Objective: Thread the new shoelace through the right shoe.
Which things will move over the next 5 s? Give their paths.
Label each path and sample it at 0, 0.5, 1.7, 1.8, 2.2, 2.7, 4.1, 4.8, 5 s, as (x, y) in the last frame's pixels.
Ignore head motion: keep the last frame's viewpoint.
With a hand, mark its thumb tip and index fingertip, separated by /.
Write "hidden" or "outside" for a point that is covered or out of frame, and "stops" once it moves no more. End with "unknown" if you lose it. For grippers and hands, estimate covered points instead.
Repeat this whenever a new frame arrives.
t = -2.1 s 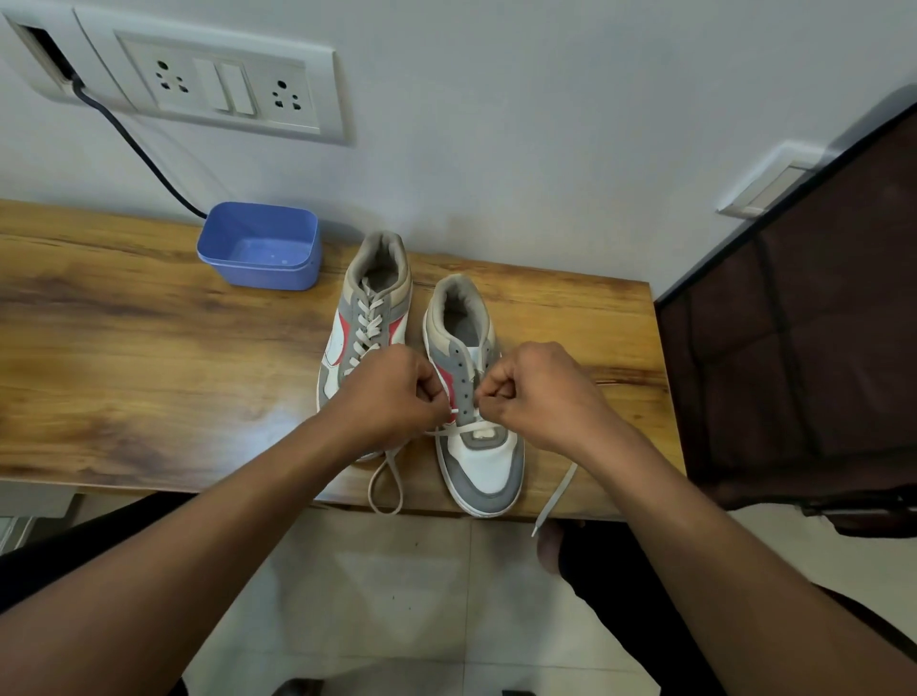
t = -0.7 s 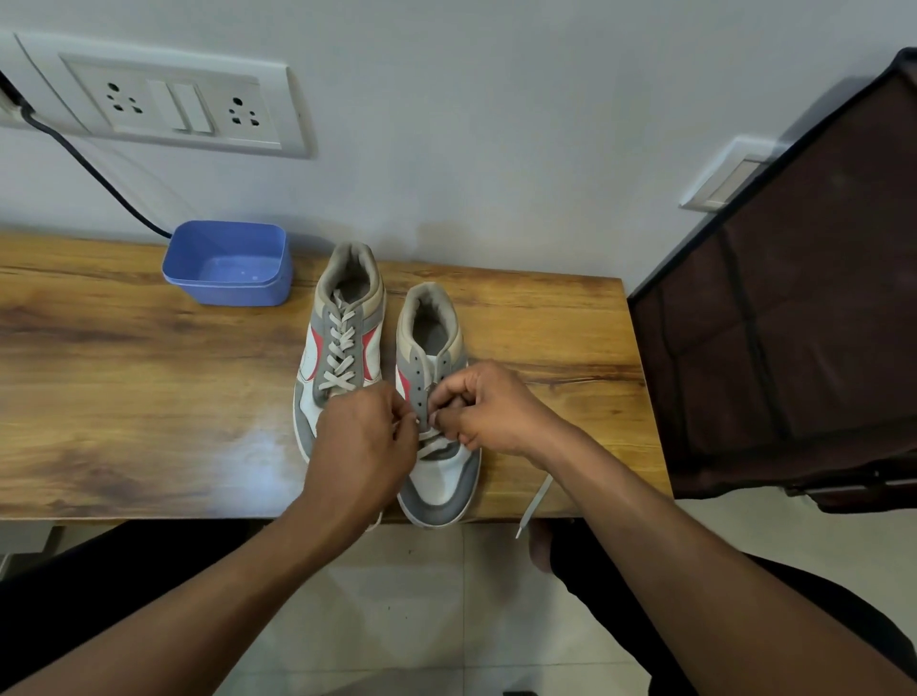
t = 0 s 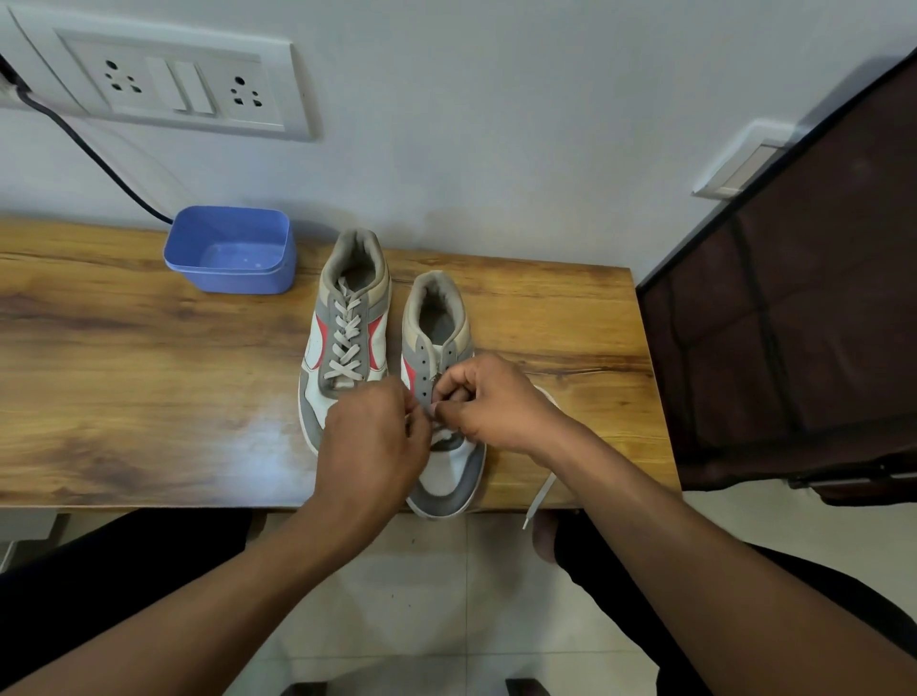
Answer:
white shoelace: (443, 435) (435, 435) (435, 435) (434, 436) (440, 422) (452, 421) (464, 409) (467, 406) (459, 410)
left hand: (415, 405)/(410, 416) (422, 411)/(421, 406) (423, 406)/(446, 376) (422, 408)/(444, 383) (420, 393)/(440, 394) (432, 393)/(450, 390) (433, 380)/(456, 382) (444, 376)/(461, 371) (444, 379)/(462, 373)
right hand: (435, 409)/(429, 411) (439, 409)/(432, 404) (440, 413)/(439, 415) (439, 415)/(437, 417) (461, 400)/(460, 406) (466, 407)/(467, 403) (495, 380)/(495, 386) (493, 377)/(494, 383) (474, 401)/(478, 402)

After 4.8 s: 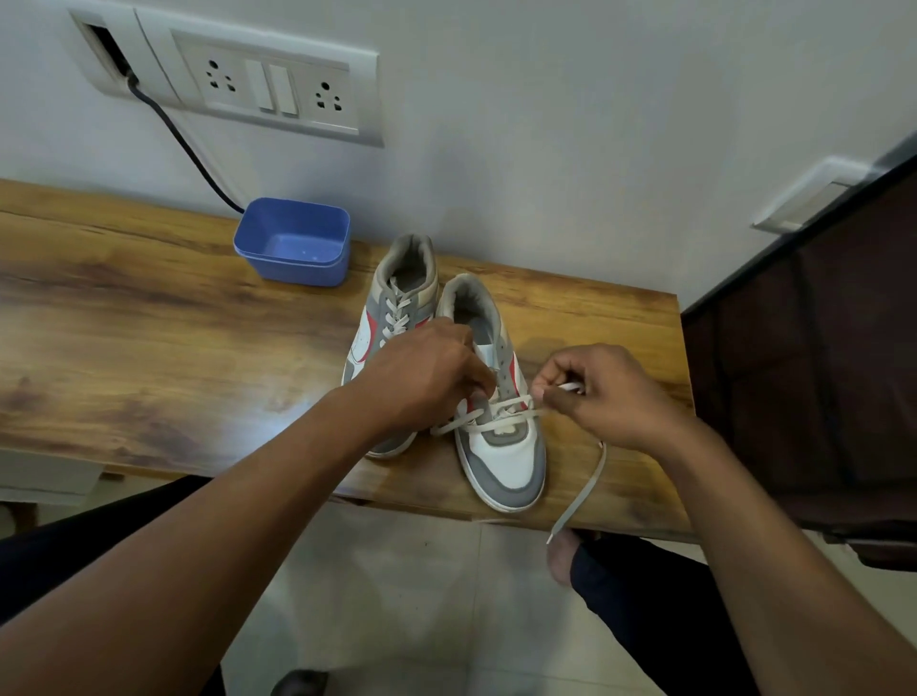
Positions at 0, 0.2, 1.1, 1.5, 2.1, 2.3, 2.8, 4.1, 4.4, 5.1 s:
left hand: (485, 383)/(502, 380) (486, 385)/(503, 382) (479, 388)/(498, 382) (478, 391)/(500, 384) (472, 390)/(495, 389) (465, 392)/(487, 395) (467, 395)/(488, 399) (467, 409)/(461, 406) (464, 417)/(489, 395) (450, 407)/(482, 393)
right hand: (533, 390)/(534, 395) (512, 410)/(516, 412) (545, 388)/(544, 390) (539, 382)/(537, 384) (526, 387)/(522, 385) (518, 386)/(507, 384) (519, 389)/(519, 384) (496, 397)/(495, 402) (494, 400)/(495, 398) (501, 403)/(512, 411)

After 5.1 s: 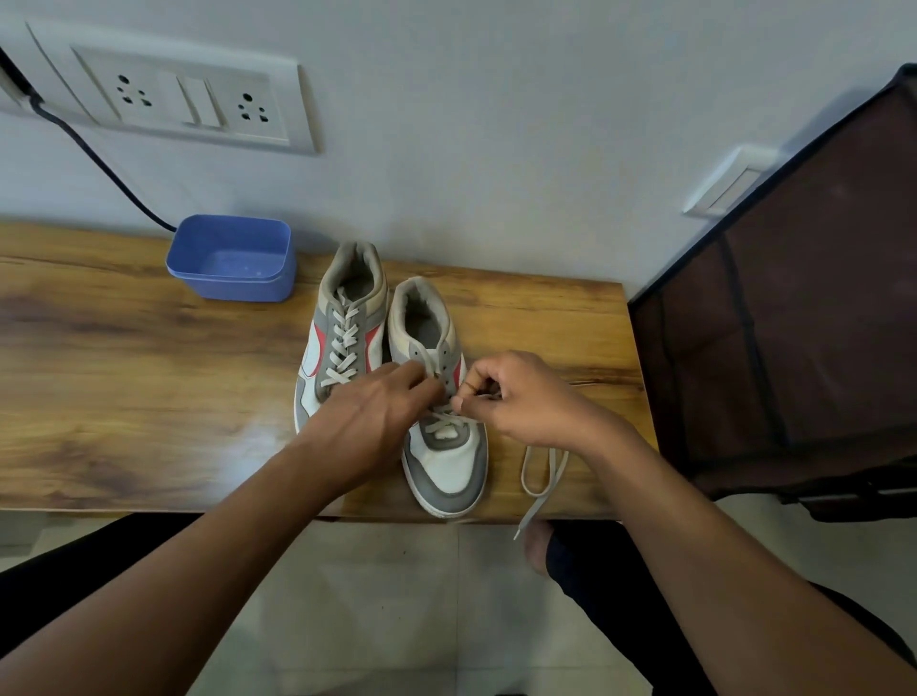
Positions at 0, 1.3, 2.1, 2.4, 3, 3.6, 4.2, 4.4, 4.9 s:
white shoelace: (446, 420) (447, 420) (432, 409) (431, 412) (428, 411) (418, 403) (419, 400) (425, 402) (431, 402)
left hand: (406, 413)/(437, 396) (390, 452)/(371, 461) (399, 395)/(403, 390) (414, 385)/(413, 377) (422, 399)/(419, 405) (382, 399)/(379, 411) (400, 391)/(402, 403) (416, 378)/(414, 388) (418, 367)/(408, 375)
right hand: (457, 404)/(468, 411) (486, 426)/(484, 420) (459, 381)/(452, 376) (453, 368)/(448, 362) (451, 381)/(448, 375) (438, 387)/(438, 391) (436, 381)/(439, 372) (431, 380)/(434, 367) (449, 366)/(449, 359)

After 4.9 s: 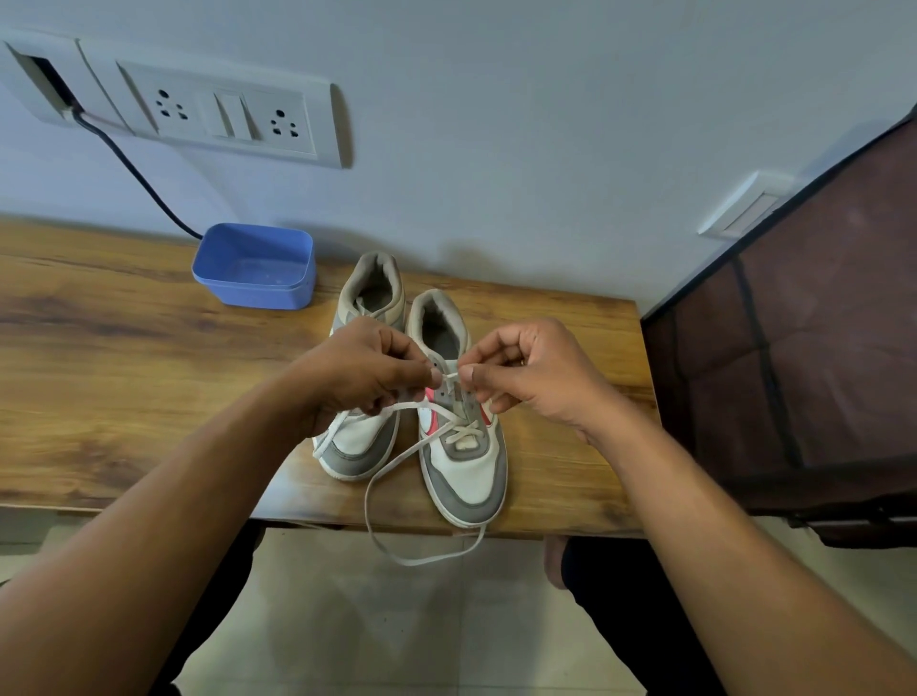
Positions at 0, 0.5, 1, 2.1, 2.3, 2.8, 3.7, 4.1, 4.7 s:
white shoelace: (449, 415) (452, 428) (451, 429) (449, 432) (450, 431) (450, 431) (441, 439) (446, 446) (447, 431)
grey and white sneaker: (456, 408) (456, 408) (455, 409) (453, 409) (454, 409) (453, 409) (451, 421) stops
left hand: (437, 380)/(426, 387) (437, 412)/(436, 417) (426, 402)/(423, 412) (435, 406)/(435, 412) (435, 405)/(436, 411) (438, 406)/(435, 414) (429, 416)/(438, 412) (433, 422)/(452, 404) (429, 403)/(456, 397)
right hand: (467, 379)/(468, 372) (458, 407)/(456, 402) (458, 412)/(447, 401) (455, 412)/(444, 399) (456, 413)/(446, 398) (461, 406)/(446, 401) (459, 418)/(457, 420) (457, 423)/(460, 429) (486, 411)/(484, 414)

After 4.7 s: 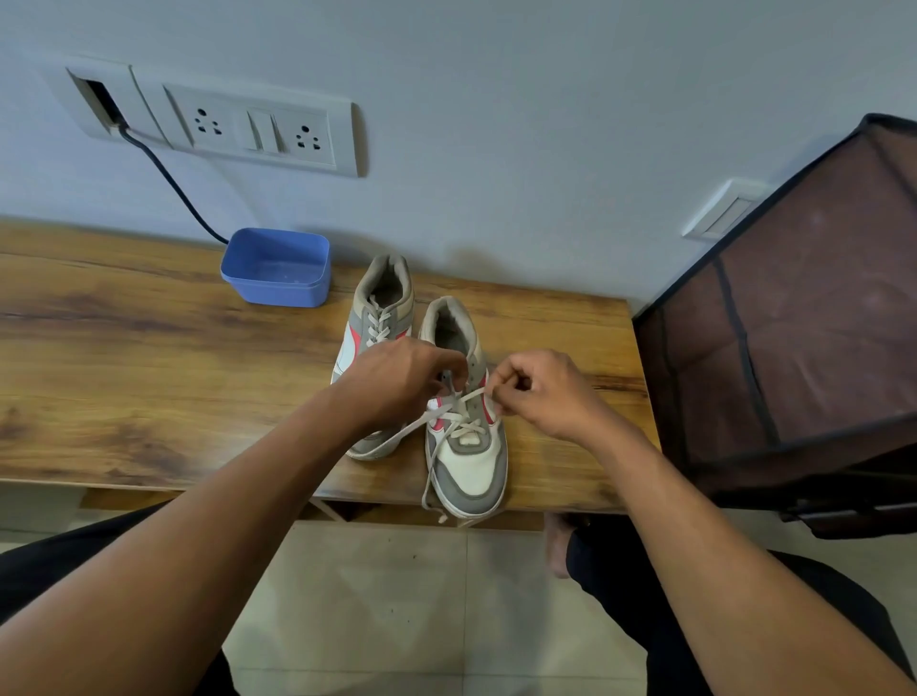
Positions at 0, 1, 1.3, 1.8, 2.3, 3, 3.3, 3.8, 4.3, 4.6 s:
left hand: (439, 387)/(463, 381) (438, 386)/(461, 381) (443, 388)/(465, 381) (443, 385)/(461, 383) (440, 380)/(460, 381) (441, 383)/(458, 383) (439, 381)/(458, 383) (430, 416)/(439, 396) (428, 395)/(444, 380) (424, 396)/(470, 381)
right hand: (491, 394)/(489, 396) (506, 418)/(509, 411) (504, 417)/(490, 409) (528, 406)/(516, 398) (482, 409)/(480, 401) (486, 410)/(482, 401) (486, 413)/(481, 406) (481, 411)/(479, 401) (474, 409)/(475, 403) (475, 407)/(484, 410)

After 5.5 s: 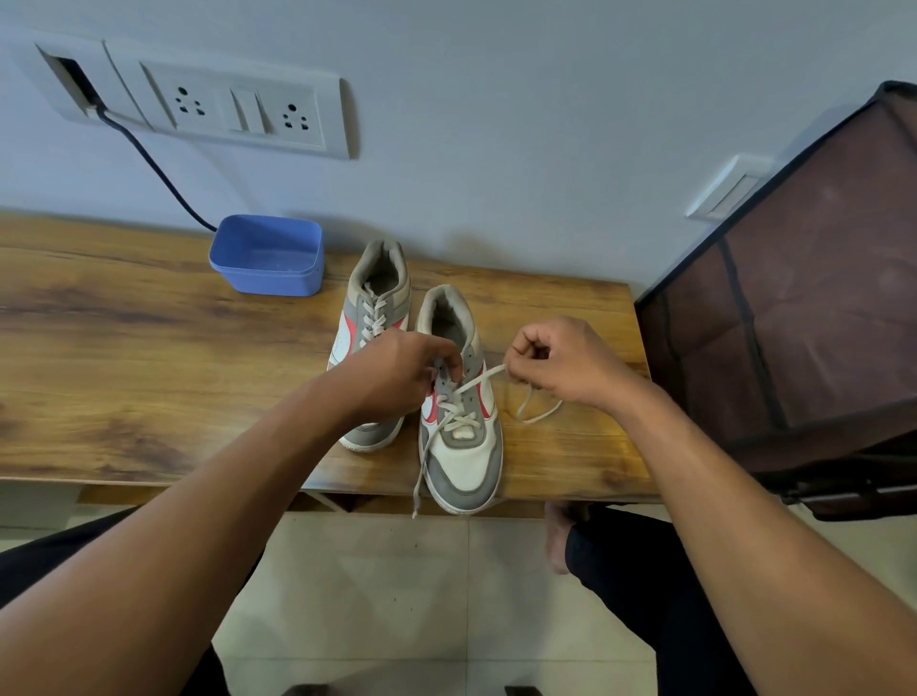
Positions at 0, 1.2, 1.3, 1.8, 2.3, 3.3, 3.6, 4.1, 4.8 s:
white shoelace: (461, 397) (460, 409) stops
left hand: (425, 372)/(459, 375) (437, 391)/(438, 401) (445, 393)/(437, 393) (435, 397)/(438, 391) (431, 395)/(438, 405) (440, 405)/(439, 407) (439, 401)/(437, 407) (442, 384)/(455, 361) (443, 376)/(468, 362)
right hand: (507, 369)/(506, 370) (476, 384)/(480, 388) (476, 385)/(479, 387) (483, 385)/(477, 382) (459, 406)/(463, 393) (466, 401)/(457, 392) (458, 392)/(462, 398) (468, 387)/(474, 394) (478, 411)/(480, 420)

